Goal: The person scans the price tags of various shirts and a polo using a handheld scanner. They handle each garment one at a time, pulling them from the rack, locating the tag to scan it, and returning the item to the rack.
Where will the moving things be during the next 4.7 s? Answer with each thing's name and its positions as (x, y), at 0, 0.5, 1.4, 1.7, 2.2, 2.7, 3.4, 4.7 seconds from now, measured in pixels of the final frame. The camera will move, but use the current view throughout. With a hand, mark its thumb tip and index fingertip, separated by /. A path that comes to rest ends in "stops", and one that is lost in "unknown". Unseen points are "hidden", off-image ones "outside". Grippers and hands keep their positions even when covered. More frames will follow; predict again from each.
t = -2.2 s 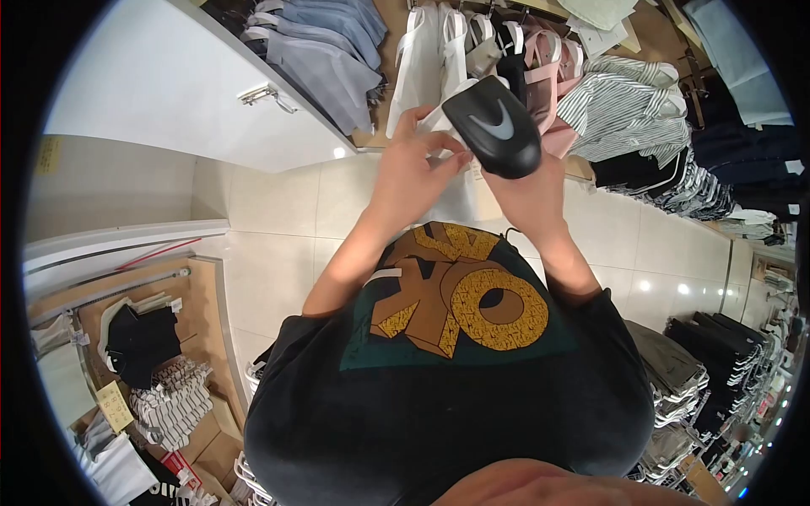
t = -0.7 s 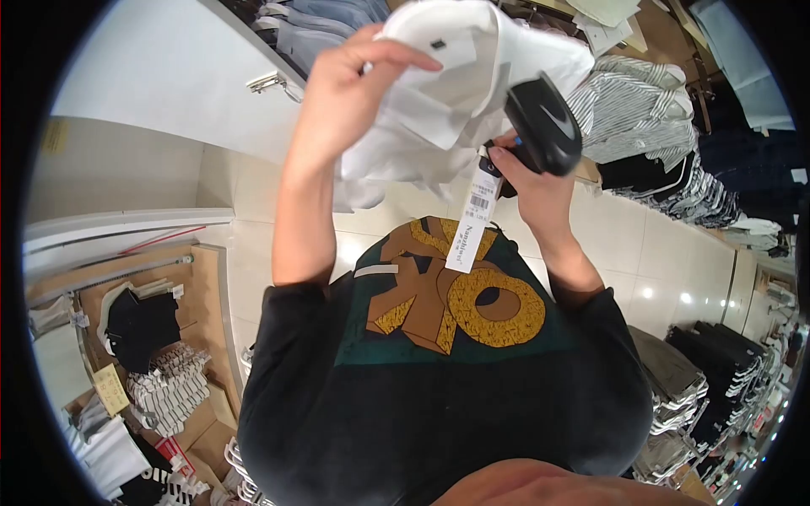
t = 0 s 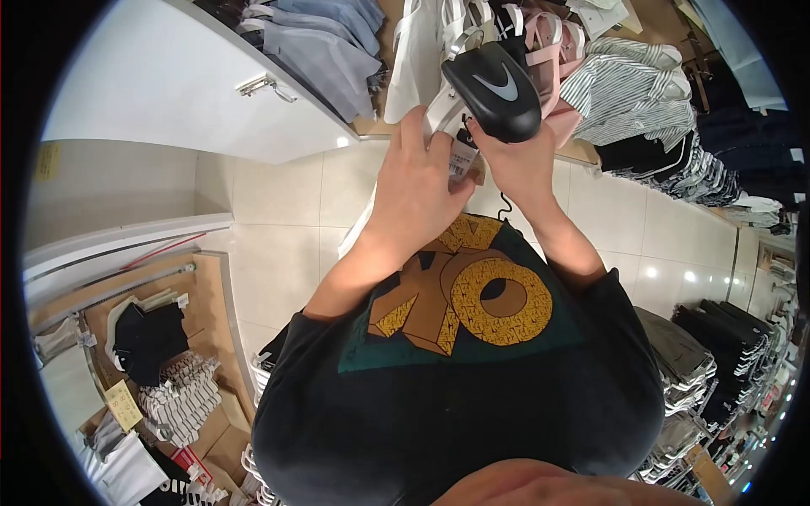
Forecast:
black handheld barcode scanner: (492, 92) (497, 95) (500, 154) (556, 143) (523, 95) (499, 115) stops
white collared shirt on hanger: (440, 142) (459, 153) (474, 93) (465, 106) (451, 137) (452, 119) (446, 129) (453, 127)
left hand: (469, 174)/(447, 140) (462, 165)/(460, 160) (392, 44)/(431, 42) (391, 72)/(426, 64) (468, 168)/(447, 161) (453, 137)/(443, 138) (463, 159)/(460, 126) (449, 138)/(455, 122)
right hand: (475, 122)/(482, 110) (470, 127)/(477, 116) (473, 177)/(481, 136) (505, 180)/(512, 152) (486, 130)/(494, 97) (473, 147)/(483, 130) (467, 146)/(479, 111) (478, 144)/(483, 128)

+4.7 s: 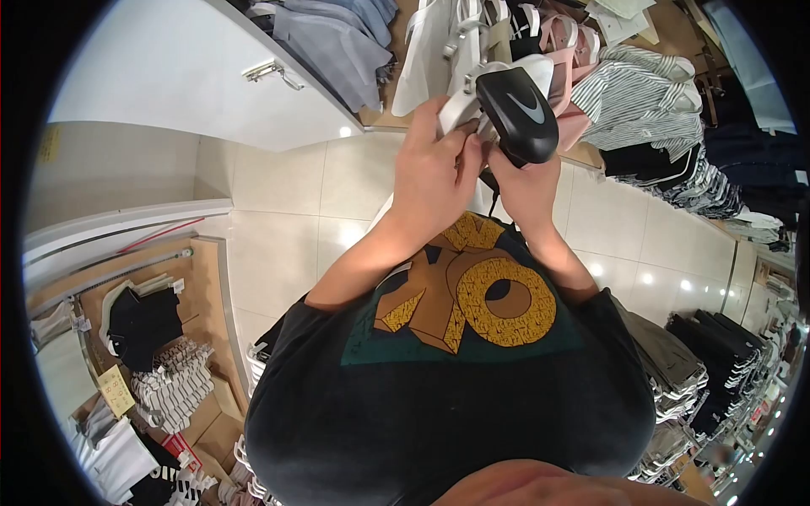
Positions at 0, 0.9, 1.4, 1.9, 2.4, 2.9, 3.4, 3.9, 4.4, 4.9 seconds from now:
black handheld barcode scanner: (516, 115) (518, 134) (516, 155) (491, 155) (490, 153) (499, 152) (594, 141) (595, 183) (563, 121) (471, 28)
white collared shirt on hanger: (468, 126) (460, 135) (455, 130) (444, 124) (443, 124) (445, 130) (459, 122) (496, 191) (501, 137) (458, 73)
left hand: (465, 137)/(471, 121) (468, 129)/(461, 110) (438, 94)/(435, 90) (436, 94)/(430, 94) (433, 93)/(429, 92) (438, 96)/(432, 93) (446, 112)/(449, 103) (477, 197)/(502, 203) (487, 77)/(498, 80) (445, 6)/(447, 7)
right hand: (492, 145)/(499, 129) (484, 170)/(492, 135) (500, 184)/(501, 172) (481, 183)/(490, 173) (482, 181)/(489, 169) (489, 180)/(497, 170) (567, 162)/(573, 148) (576, 219)/(585, 163) (547, 155)/(551, 129) (456, 47)/(466, 40)

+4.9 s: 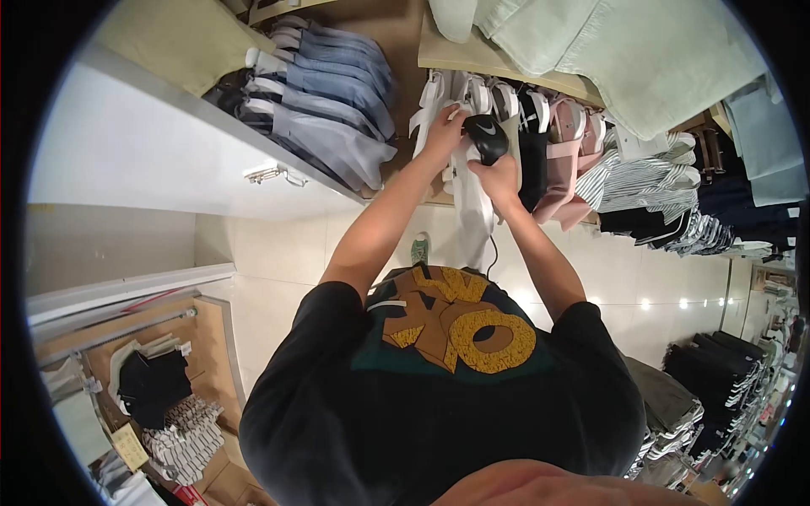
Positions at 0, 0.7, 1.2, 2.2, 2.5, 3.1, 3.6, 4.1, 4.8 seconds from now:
black handheld barcode scanner: (486, 138) (468, 134) (610, 257) (719, 260) (721, 256) (730, 268) (720, 262) (727, 260) (733, 287)
white collared shirt on hanger: (468, 177) (447, 154) (478, 161) stops
black-and-white striped shirt on hanger: (635, 183) (635, 183) (635, 183) (651, 188) (669, 200) (738, 270) (709, 249) (716, 244) (693, 267)
left hand: (459, 110)/(459, 106) (442, 111)/(442, 106) (446, 143)/(427, 126) (683, 181)/(674, 170) (700, 201)/(691, 191) (799, 277)/(797, 256) unknown
right hand: (471, 162)/(480, 151) (456, 153)/(466, 143) (598, 270)/(604, 262) (710, 261)/(711, 256) (713, 261)/(713, 257) (721, 268)/(728, 262) (716, 258)/(726, 257) (722, 249)/(737, 255) (732, 294)/(739, 276)

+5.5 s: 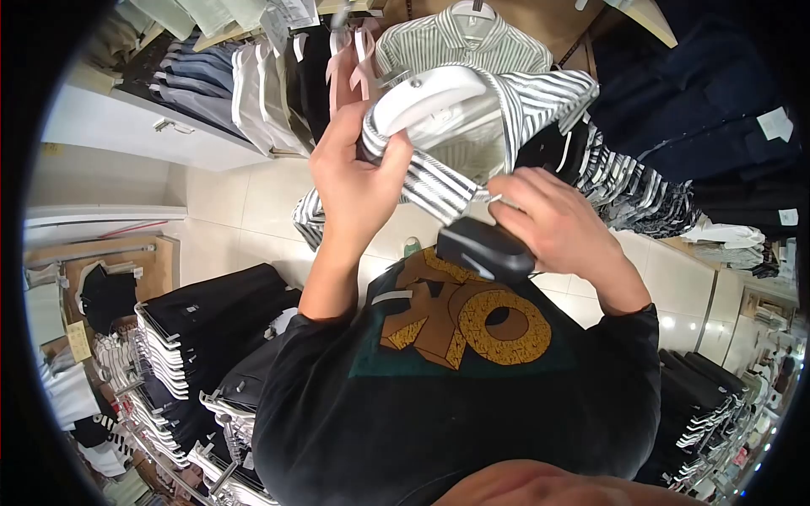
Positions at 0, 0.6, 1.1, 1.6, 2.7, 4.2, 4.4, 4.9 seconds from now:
black handheld barcode scanner: (486, 250) (492, 285) (544, 212) (594, 175) (641, 169) (583, 85) (576, 94) (588, 154)
black-and-white striped shirt on hanger: (443, 152) (478, 166) (466, 177) (463, 168) (476, 133) (496, 193) (486, 179) (475, 182)
left hand: (398, 131)/(386, 109) (397, 130)/(390, 105) (433, 123)/(440, 108) (439, 98)/(440, 91) (360, 59)/(373, 42) (456, 184)/(480, 155) (499, 223)/(472, 179) (452, 133)/(458, 148)
right hand: (515, 233)/(508, 213) (492, 260)/(489, 237) (505, 232)/(512, 185) (545, 193)/(536, 159) (609, 155)/(635, 148) (535, 99)/(539, 83) (530, 101)/(536, 84) (543, 169)/(564, 150)

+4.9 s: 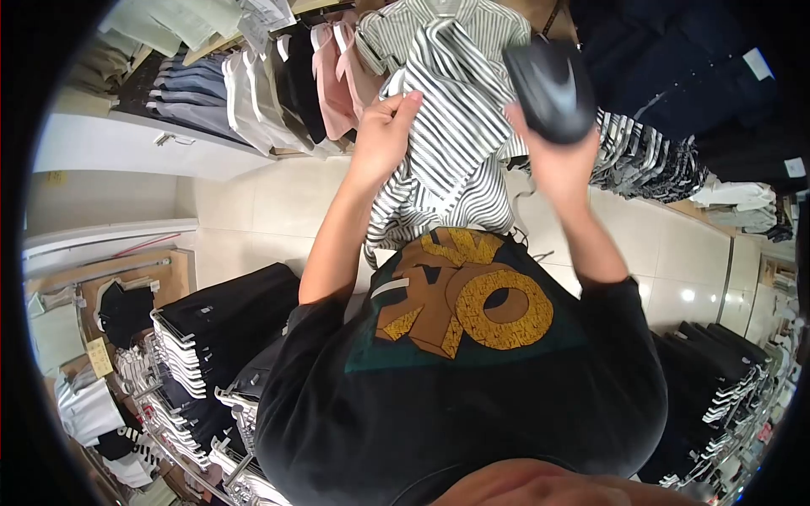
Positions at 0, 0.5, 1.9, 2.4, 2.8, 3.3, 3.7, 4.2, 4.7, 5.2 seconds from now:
black handheld barcode scanner: (551, 89) (560, 125) (507, 98) (503, 65) (497, 80) (492, 130) (588, 132) (466, 198) (516, 233) (479, 153)
black-and-white striped shirt on hanger: (449, 139) (440, 140) (422, 170) (444, 143) (435, 160) (422, 167) (440, 166) (422, 149) (394, 150) (396, 149)
left hand: (418, 95)/(429, 110) (405, 83)/(416, 107) (402, 136)/(411, 139) (463, 179)/(426, 150) (400, 134)/(412, 128) (402, 133)/(413, 134) (366, 130)/(378, 129) (380, 119)/(397, 109) (280, 117)/(298, 103) (314, 99)/(337, 89)
right hand: (506, 109)/(526, 89) (512, 150)/(520, 133) (501, 134)/(503, 106) (489, 106)/(486, 93) (504, 105)/(511, 80) (496, 147)/(502, 122) (567, 152)/(568, 118) (474, 211)/(459, 177) (518, 251)/(502, 217) (468, 184)/(465, 138)

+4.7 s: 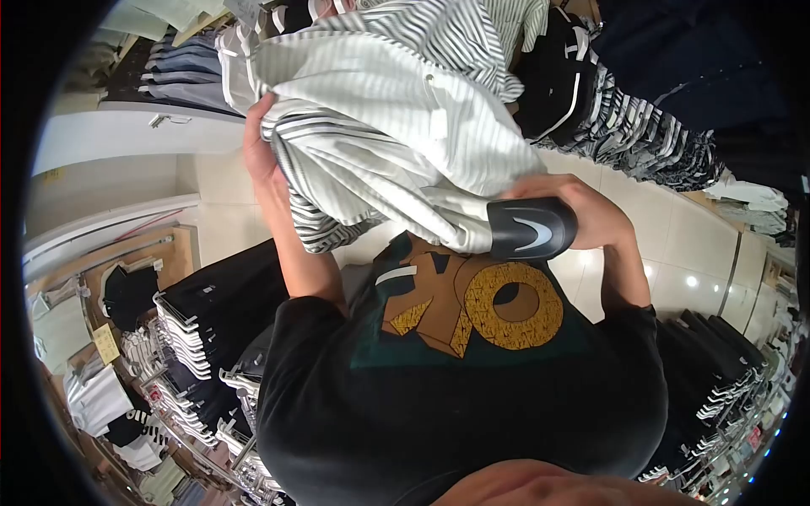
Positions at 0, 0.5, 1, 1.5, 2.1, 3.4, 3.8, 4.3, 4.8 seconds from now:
black handheld barcode scanner: (532, 228) (494, 135) (485, 160) (519, 141) (478, 145) (506, 190) (488, 193) (548, 88) (520, 65)
black-and-white striped shirt on hanger: (399, 133) (402, 131) (418, 133) (407, 132) (435, 200) (443, 172) (440, 169) (446, 165) (458, 169)
left hand: (270, 98)/(290, 81) (304, 78)/(332, 66) (307, 79)/(347, 65) (283, 84)/(323, 60) (447, 159)/(441, 144) (402, 111)/(438, 101) (412, 119)/(436, 117) (445, 155)/(435, 137) (463, 128)/(467, 131)
right hand: (532, 247)/(517, 209) (480, 168)/(479, 118) (479, 201)/(463, 139) (491, 194)/(474, 144) (457, 183)/(461, 140) (510, 211)/(495, 170) (509, 217)/(489, 174) (534, 138)/(529, 121) (498, 102)/(497, 88)

